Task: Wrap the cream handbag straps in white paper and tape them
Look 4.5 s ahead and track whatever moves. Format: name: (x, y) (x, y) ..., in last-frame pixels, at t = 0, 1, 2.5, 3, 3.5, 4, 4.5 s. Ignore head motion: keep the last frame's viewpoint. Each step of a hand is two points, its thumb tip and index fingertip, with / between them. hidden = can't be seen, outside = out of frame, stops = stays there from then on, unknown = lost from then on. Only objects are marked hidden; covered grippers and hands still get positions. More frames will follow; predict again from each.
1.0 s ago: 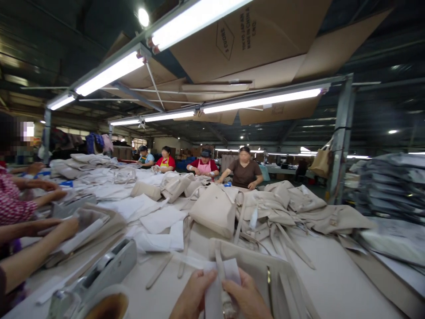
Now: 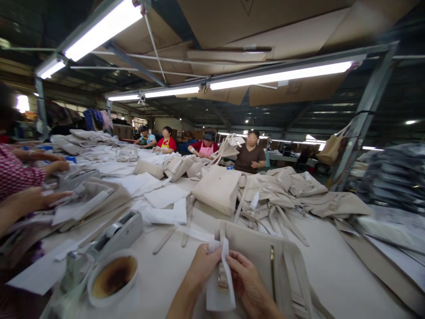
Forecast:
cream handbag strap with buckle: (222, 264) (218, 255) (215, 262) (220, 260) (221, 243) (220, 241) (218, 237)
white wrapping paper: (220, 279) (216, 265) (213, 273) (219, 273) (216, 273) (214, 272) (215, 261)
right hand: (226, 256)/(223, 256) (225, 257)/(227, 262) (216, 247)/(221, 258) (221, 248)/(225, 260) (221, 252)/(224, 265) (220, 258)/(217, 263) (220, 248)/(223, 264)

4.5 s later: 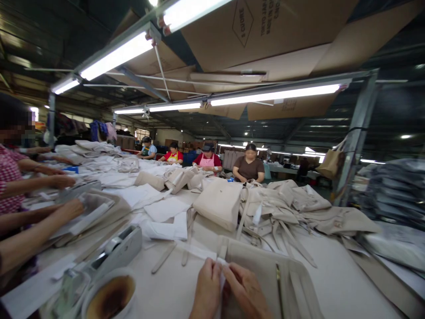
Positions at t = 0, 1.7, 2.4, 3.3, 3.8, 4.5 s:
cream handbag strap with buckle: (222, 254) (236, 261) (238, 262) (234, 260) stops
white wrapping paper: (219, 282) (235, 297) (238, 304) (233, 289) (234, 297) (233, 291)
left hand: (222, 261)/(220, 273) (241, 282)/(239, 284) (242, 280)/(237, 288) (235, 266)/(234, 284) (237, 264)/(241, 279) (235, 267)/(222, 250)

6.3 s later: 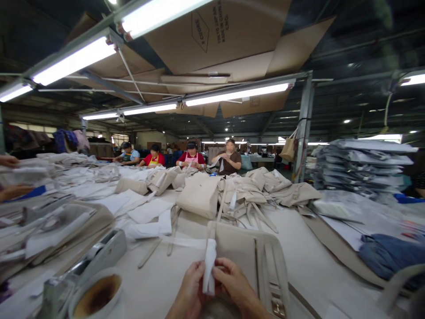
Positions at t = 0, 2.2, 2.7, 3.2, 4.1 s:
white wrapping paper: (209, 267) hidden (212, 267) (212, 271) (214, 275)
right hand: (209, 268)/(209, 266) outside outside outside (222, 293)/(226, 299)

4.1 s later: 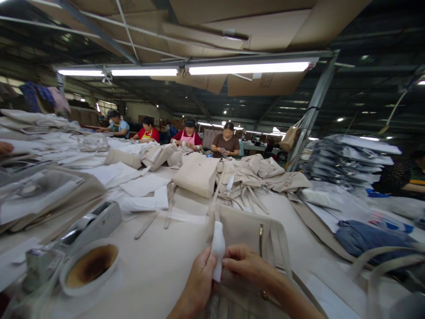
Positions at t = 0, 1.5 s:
left hand: (219, 250)/(220, 263) (215, 248)/(199, 236)
right hand: (224, 266)/(227, 272) (217, 252)/(208, 250)

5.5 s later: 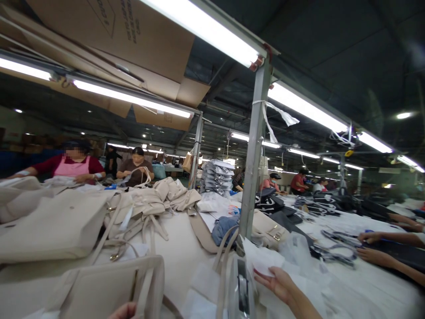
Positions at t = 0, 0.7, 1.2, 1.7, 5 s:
cream handbag strap with buckle: hidden hidden (126, 316) (138, 318) (145, 298)
white wrapping paper: (263, 260) (259, 232) outside outside (136, 315)
right hand: (266, 267)/(264, 260) (262, 236)/(268, 235) (177, 297)/(178, 301) (152, 304)/(148, 310) (144, 308)/outside

